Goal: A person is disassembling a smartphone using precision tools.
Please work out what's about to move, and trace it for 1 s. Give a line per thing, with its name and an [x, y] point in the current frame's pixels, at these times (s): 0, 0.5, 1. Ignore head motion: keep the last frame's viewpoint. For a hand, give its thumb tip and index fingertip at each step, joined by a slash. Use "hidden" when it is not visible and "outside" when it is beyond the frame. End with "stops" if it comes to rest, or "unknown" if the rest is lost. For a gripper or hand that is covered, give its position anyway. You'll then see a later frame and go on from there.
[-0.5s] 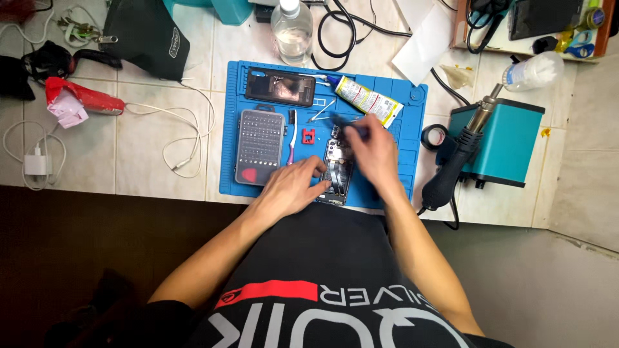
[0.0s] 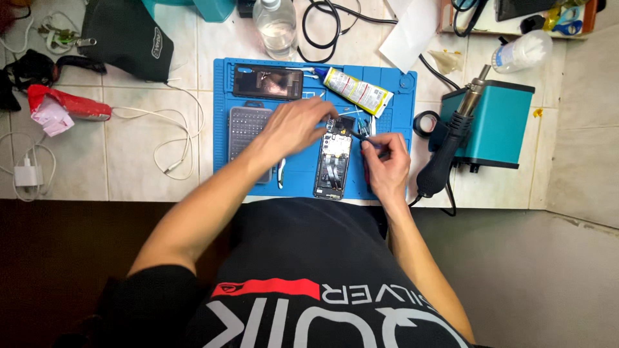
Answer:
thin dark precision tool: [366, 139] [370, 152] [371, 155]
right hand: [366, 144]/[371, 142] [372, 158]/[371, 159] [373, 159]/[383, 157]

